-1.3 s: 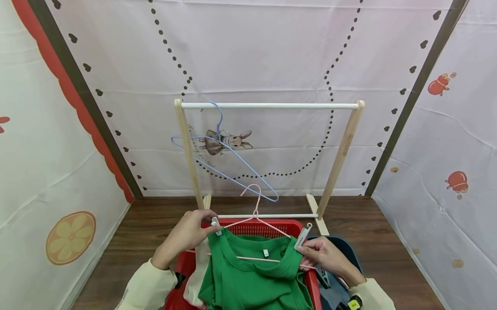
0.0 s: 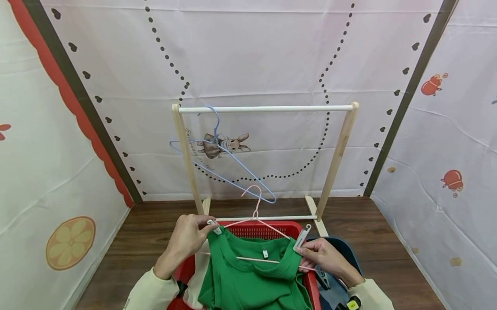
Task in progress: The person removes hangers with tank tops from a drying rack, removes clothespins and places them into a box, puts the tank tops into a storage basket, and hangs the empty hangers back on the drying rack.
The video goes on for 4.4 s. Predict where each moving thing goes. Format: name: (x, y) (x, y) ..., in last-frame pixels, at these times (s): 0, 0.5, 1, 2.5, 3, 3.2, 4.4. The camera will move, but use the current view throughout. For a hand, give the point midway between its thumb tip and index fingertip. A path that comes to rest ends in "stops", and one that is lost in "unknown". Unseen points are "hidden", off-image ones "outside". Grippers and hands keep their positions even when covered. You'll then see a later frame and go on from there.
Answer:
white clothespin: (214, 227) (215, 223) (225, 226) (262, 241) (282, 252) (289, 256) (311, 266)
green tank top: (254, 280) (254, 280) (255, 279) (259, 282) (267, 288) (266, 292) (239, 275)
left hand: (209, 223) (209, 219) (217, 222) (253, 239) (273, 250) (280, 253) (303, 266)

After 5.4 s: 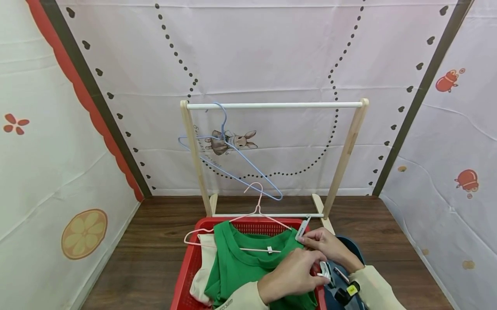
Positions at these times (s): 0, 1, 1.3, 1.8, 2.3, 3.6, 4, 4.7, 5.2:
white clothespin: (325, 271) (325, 275) (325, 275) (325, 272) (329, 289) stops
green tank top: (250, 270) (252, 270) (252, 270) (253, 270) (251, 270) (264, 281) (261, 277) stops
left hand: (317, 270) (318, 275) (318, 275) (319, 273) (315, 269) (270, 239) (246, 227) (213, 221) (212, 229)

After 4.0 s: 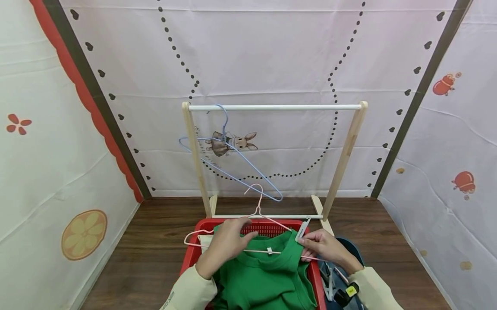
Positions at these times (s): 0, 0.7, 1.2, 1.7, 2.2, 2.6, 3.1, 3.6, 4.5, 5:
pink wire hanger: (257, 232) (256, 232) (256, 232) (255, 234) (254, 236) (253, 238) (252, 240) stops
left hand: (246, 228) (214, 222) (212, 230) (208, 238) (204, 244) (202, 247) (201, 250) stops
right hand: (288, 244) (288, 244) (289, 244) (289, 245) (288, 247) (288, 247) (288, 250) (288, 248) (287, 234) (286, 229)

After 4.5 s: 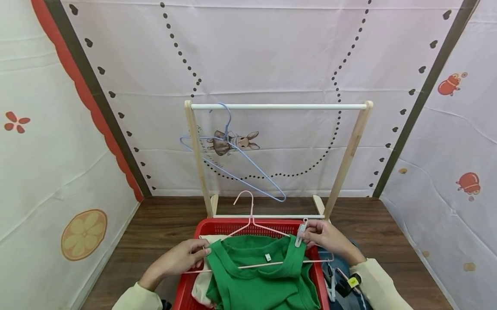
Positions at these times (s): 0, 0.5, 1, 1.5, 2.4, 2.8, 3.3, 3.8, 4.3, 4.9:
pale gray clothespin: (301, 233) (300, 233) (299, 233) (299, 234) (302, 229) (303, 228) (305, 226) (308, 224) (313, 224) (318, 224)
right hand: (290, 234) (289, 230) (287, 228) (287, 229) (291, 221) (292, 221) (294, 220) (297, 218) (302, 217) (307, 217)

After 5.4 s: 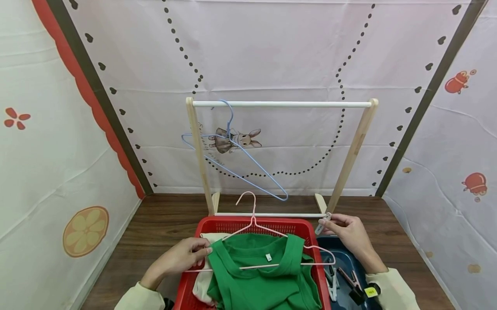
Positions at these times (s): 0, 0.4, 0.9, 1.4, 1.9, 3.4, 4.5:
pale gray clothespin: (322, 226) (325, 229) (329, 235) (329, 242) (329, 250) (329, 261) hidden
right hand: (312, 218) (314, 221) (315, 231) (316, 241) (317, 249) (304, 226) (265, 236)

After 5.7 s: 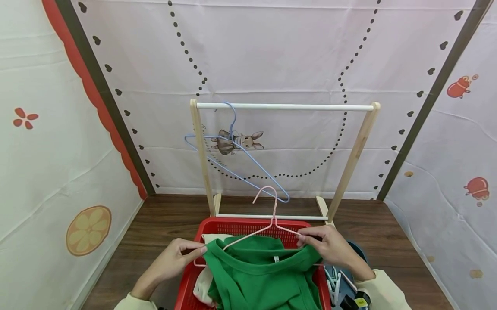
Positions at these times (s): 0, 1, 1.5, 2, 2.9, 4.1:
pink wire hanger: (273, 242) (281, 237) (284, 234) (286, 232) (290, 224) (272, 225)
right hand: (287, 236) (298, 232) (300, 231) (302, 230) (303, 227) (282, 232)

